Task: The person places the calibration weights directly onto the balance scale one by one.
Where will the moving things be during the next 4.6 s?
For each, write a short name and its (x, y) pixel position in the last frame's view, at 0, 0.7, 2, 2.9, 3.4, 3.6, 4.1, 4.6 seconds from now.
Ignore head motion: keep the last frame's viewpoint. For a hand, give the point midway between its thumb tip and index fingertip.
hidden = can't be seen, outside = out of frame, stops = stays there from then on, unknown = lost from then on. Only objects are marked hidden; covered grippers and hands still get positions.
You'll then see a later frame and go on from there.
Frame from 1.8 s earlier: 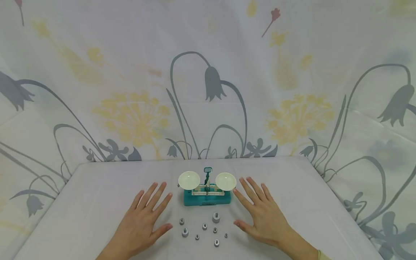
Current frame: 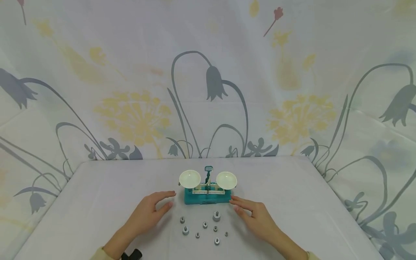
left hand: (177, 198) (185, 190) (190, 190) stops
right hand: (233, 203) (226, 203) (218, 212) stops

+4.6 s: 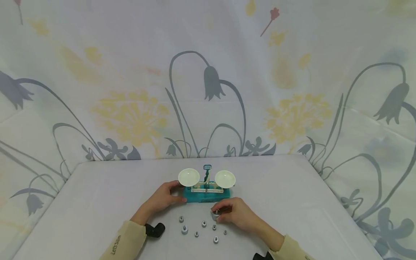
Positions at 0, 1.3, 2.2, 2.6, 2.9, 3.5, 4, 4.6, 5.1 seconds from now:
large silver calibration weight: (216, 214) (225, 194) (224, 180) (223, 178) stops
right hand: (216, 214) (224, 192) (224, 178) (223, 176) (222, 177) (221, 179) (221, 177) (226, 175) (232, 176)

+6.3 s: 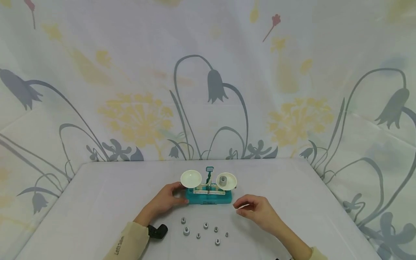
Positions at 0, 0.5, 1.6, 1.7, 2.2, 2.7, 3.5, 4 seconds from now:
tiny silver calibration weight: (227, 235) (227, 235) (227, 234) (227, 235) (227, 235) (227, 234) (228, 229) (230, 222)
right hand: (236, 208) (229, 223) (227, 235) (227, 235) (226, 235) (227, 234) (229, 228) (231, 222)

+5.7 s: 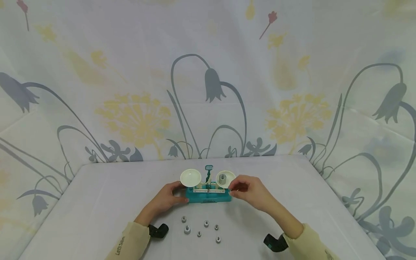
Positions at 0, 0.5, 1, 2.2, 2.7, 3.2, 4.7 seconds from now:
tiny silver calibration weight: (230, 192) (229, 185) (227, 181) (226, 182) stops
right hand: (232, 191) (230, 186) (228, 180) (228, 184) (228, 184) (228, 183) (225, 215)

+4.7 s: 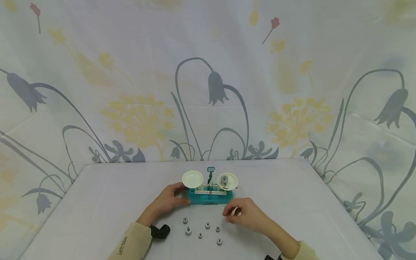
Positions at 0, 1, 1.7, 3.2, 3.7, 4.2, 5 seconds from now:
medium silver calibration weight: (219, 241) (219, 241) (220, 242) (225, 228) (228, 216) (230, 204) (235, 186)
right hand: (226, 217) (220, 238) (220, 244) (226, 226) (229, 216) (230, 205) (235, 187)

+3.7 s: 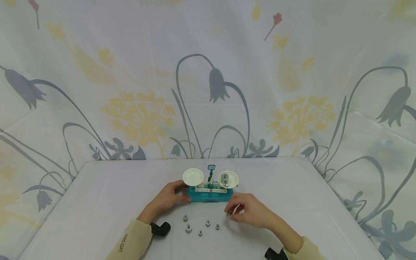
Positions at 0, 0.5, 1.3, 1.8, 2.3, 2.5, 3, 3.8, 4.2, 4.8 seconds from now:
medium silver calibration weight: (229, 214) (230, 202) (236, 184) (235, 180) (232, 180) (232, 181) (230, 182) stops
right hand: (229, 214) (231, 203) (235, 185) (235, 181) (232, 181) (232, 182) (231, 183) (231, 183) (233, 181) (230, 189)

